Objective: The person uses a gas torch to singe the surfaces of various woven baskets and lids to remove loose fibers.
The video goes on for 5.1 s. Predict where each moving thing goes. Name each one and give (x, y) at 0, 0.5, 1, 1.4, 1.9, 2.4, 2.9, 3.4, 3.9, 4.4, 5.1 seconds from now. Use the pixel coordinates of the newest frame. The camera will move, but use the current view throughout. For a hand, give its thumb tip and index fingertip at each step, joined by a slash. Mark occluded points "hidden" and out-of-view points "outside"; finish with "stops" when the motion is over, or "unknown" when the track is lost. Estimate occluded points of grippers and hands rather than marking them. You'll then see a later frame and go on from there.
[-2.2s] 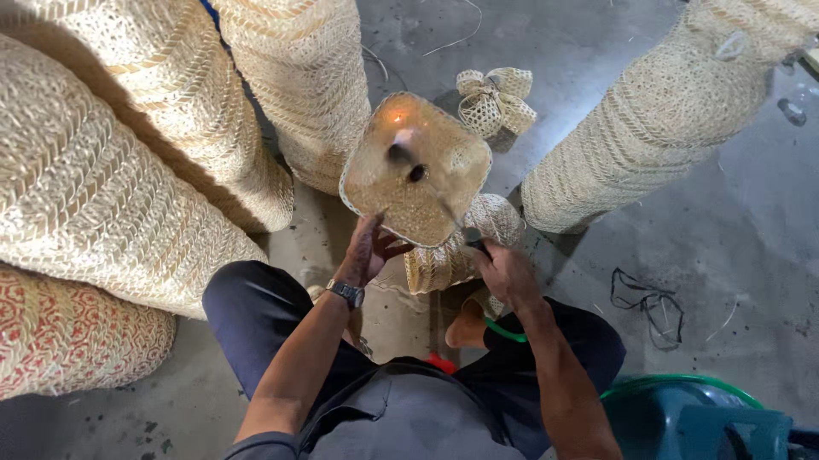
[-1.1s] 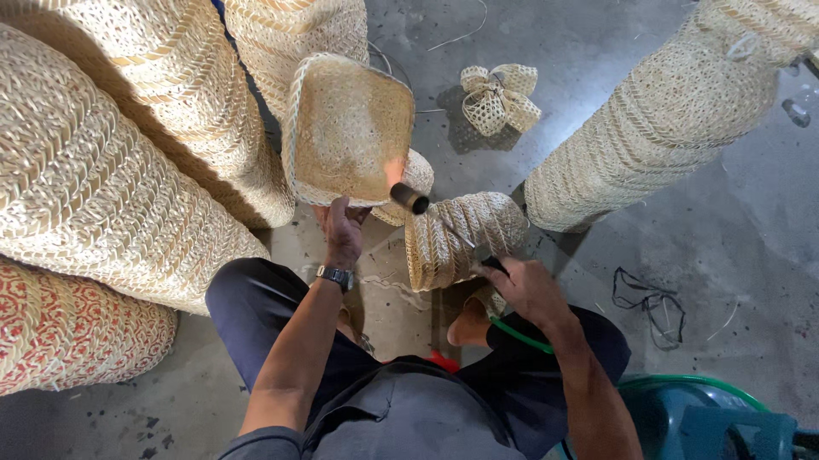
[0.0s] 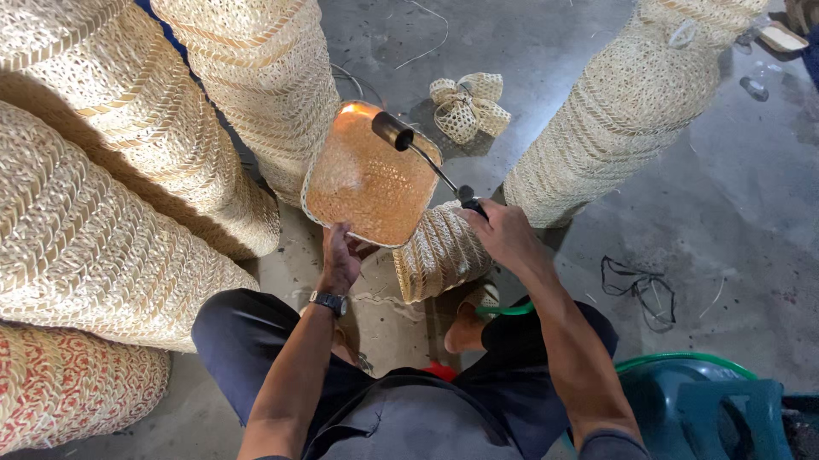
gas torch: (434, 167) (448, 182) (456, 165) (421, 189) (470, 164) (503, 155) (479, 197) (489, 177) (456, 160) (435, 190) (426, 218)
square woven basket: (371, 175) (376, 181) (400, 228) (407, 260) (413, 220) (369, 146) (353, 136) (372, 154) (396, 163) (407, 155) (379, 141)
left hand: (347, 223)/(346, 213) (346, 219)/(339, 207) (351, 222)/(351, 212) (371, 218)/(368, 220) (385, 273)/(374, 261) (343, 200)/(333, 191) (317, 183)/(308, 167) (325, 188)/(315, 167) (348, 193)/(332, 165) (356, 188)/(342, 162) (337, 183)/(307, 158)
right hand: (466, 213)/(480, 219) (474, 231)/(484, 235) (464, 229)/(487, 219) (447, 244)/(469, 239) (469, 223)/(484, 237) (514, 222)/(521, 220) (511, 247)/(524, 238) (516, 229)/(524, 224) (479, 213)/(494, 208) (454, 228)/(478, 236) (453, 253)/(468, 255)

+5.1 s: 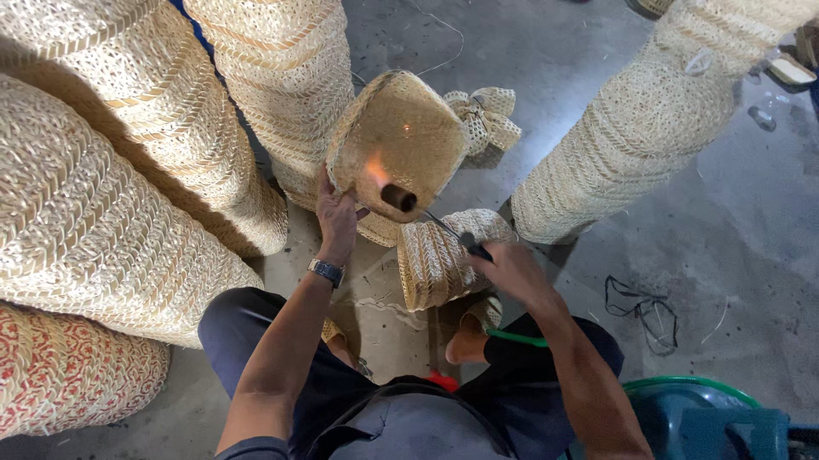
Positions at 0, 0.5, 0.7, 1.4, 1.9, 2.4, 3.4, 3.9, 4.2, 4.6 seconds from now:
gas torch: (440, 224) (498, 200) (475, 194) (497, 221) (491, 223) (477, 218) (476, 199) (481, 209) (492, 204) (484, 211)
square woven basket: (397, 146) (380, 166) (388, 186) (374, 186) (373, 200) (373, 207) (341, 201) (347, 188) (348, 181) (344, 171)
left hand: (353, 186)/(324, 159) (328, 187)/(317, 170) (333, 191)/(333, 183) (341, 162)/(340, 144) (356, 168)/(349, 155) (348, 195)/(354, 188) (275, 198)/(285, 201) (277, 199)/(285, 201) (276, 198)/(294, 194) (283, 201)/(299, 188)
right hand: (466, 260)/(480, 263) (522, 252)/(523, 251) (496, 241)/(505, 243) (532, 270)/(537, 286) (516, 268)/(525, 272) (510, 257)/(517, 270) (526, 247)/(532, 261) (525, 257)/(528, 266) (529, 254)/(537, 270) (518, 256)/(524, 268)

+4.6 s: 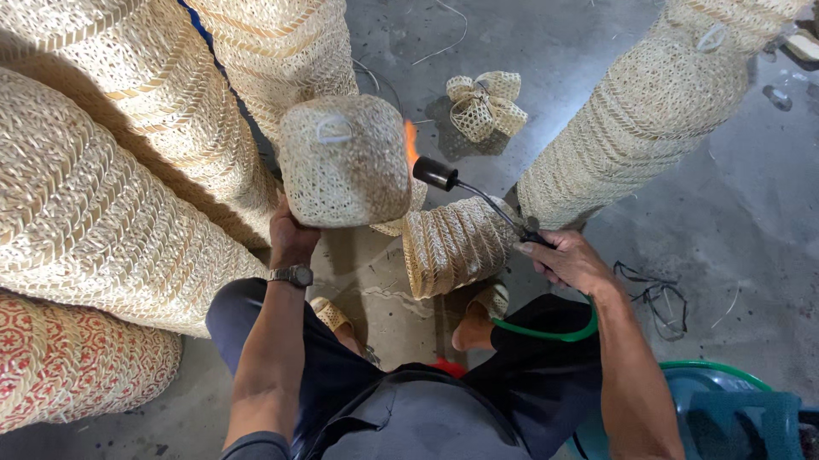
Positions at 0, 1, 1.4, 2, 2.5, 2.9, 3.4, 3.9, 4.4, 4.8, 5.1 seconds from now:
gas torch: (488, 201) (476, 203) (474, 200) (458, 185) (446, 216) (465, 232) (487, 178) (500, 164) (511, 126) (482, 133) (476, 132)
square woven basket: (346, 161) (337, 163) (341, 172) (373, 186) (357, 180) (345, 179) (357, 183) (370, 177) (389, 141) (384, 157) (378, 167)
left hand: (285, 193)/(300, 179) (279, 190)/(288, 192) (292, 194)/(301, 199) (340, 210)/(351, 208) (330, 205)/(338, 196) (304, 208)/(310, 192) (305, 192)/(316, 190) (328, 194)/(331, 187) (356, 174)/(358, 167) (363, 194)/(362, 188) (364, 209)/(367, 204)
right hand: (522, 247)/(528, 259) (511, 252)/(519, 266) (510, 242)/(528, 262) (491, 232)/(497, 242) (485, 260)/(482, 258) (506, 266)/(514, 278) (522, 224)/(534, 241) (525, 211)/(527, 224) (515, 175)/(515, 191) (491, 177)/(493, 190) (486, 174)/(491, 188)

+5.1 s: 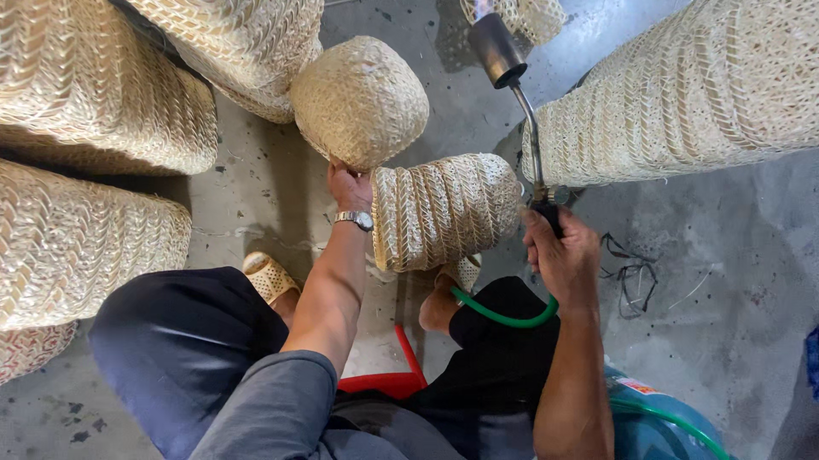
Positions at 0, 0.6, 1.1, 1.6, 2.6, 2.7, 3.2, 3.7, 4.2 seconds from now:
gas torch: (531, 128) (529, 123) (522, 117) (523, 167) (541, 234) (548, 238) (526, 246) (437, 294) (400, 317)
square woven basket: (360, 102) (356, 108) (373, 121) stops
square woven basket: hidden hidden hidden (405, 255) (429, 284) (430, 299) (426, 306) (358, 194) (380, 202)
short stack of nested woven baskets: (444, 212) (444, 212) (443, 209) (455, 228) (461, 390) stops
left hand: (333, 158)/(339, 148) (382, 124)/(337, 81) (401, 216)/(394, 223) (430, 246)/(423, 256) (417, 362)/(430, 339) (423, 386)/(467, 364) (364, 348)/(370, 325) (330, 278)/(328, 248) (335, 277)/(327, 238)
right hand: (528, 212)/(527, 229) (523, 210)/(525, 224) (523, 203)/(522, 211) (513, 238)/(532, 244) (506, 325)/(533, 316) (515, 324)/(531, 318) (503, 340)/(519, 324) (482, 382)/(486, 355) (437, 407)/(459, 368)

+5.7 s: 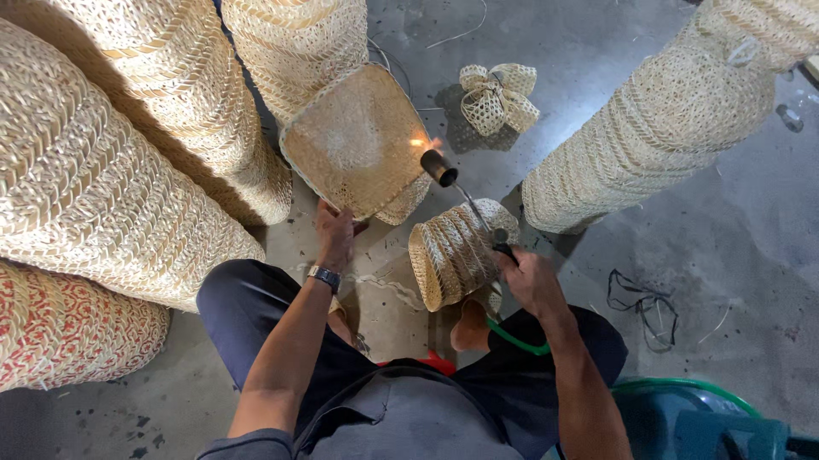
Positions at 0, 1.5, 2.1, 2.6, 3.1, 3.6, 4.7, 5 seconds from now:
gas torch: (472, 207) (480, 149) (433, 213) (428, 217) (427, 239) (453, 206) stops
square woven basket: (357, 142) (431, 245) (407, 194) (367, 149) (331, 137) (342, 145) (364, 173) (376, 192)
left hand: (350, 207)/(342, 195) (370, 261)/(364, 238) (376, 238)/(369, 223) (349, 213)/(332, 194) (331, 203)/(307, 189) (338, 207)/(315, 191) (325, 197)/(323, 199) (332, 200)/(329, 203)
right hand: (495, 254)/(505, 266) (487, 211)/(496, 217) (455, 255)/(466, 251) (451, 250)/(465, 254) (461, 272)/(466, 262) (473, 242)/(489, 245) (485, 242)/(494, 247) (487, 245)/(497, 250)

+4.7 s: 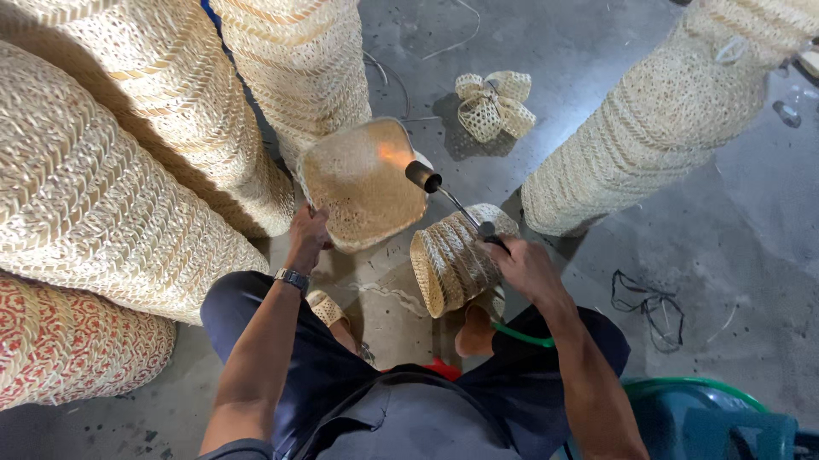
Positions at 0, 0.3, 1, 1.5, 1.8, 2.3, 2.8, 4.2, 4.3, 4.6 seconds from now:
gas torch: (459, 207) (458, 211) (510, 207) (537, 211) (489, 224) (487, 208) (482, 199) (476, 215) (474, 216) (463, 219)
square woven basket: (363, 183) (376, 201) (392, 210) (390, 230) (394, 223) (371, 202) (348, 191) (314, 151) stops
left hand: (326, 206)/(324, 209) (333, 209)/(330, 213) (361, 201)/(357, 187) (404, 223)/(408, 205) (388, 222)/(388, 209) (331, 183)/(330, 198) (303, 170)/(301, 181) (257, 180)/(273, 165) (256, 179)/(273, 163) (247, 175)/(270, 161)
right hand: (484, 247)/(493, 251) (486, 249)/(496, 255) (528, 249)/(527, 275) (547, 255)/(543, 280) (516, 263)/(521, 289) (520, 243)/(531, 269) (525, 233)/(529, 256) (525, 248)/(526, 267) (525, 248)/(525, 268) (512, 251)/(522, 272)

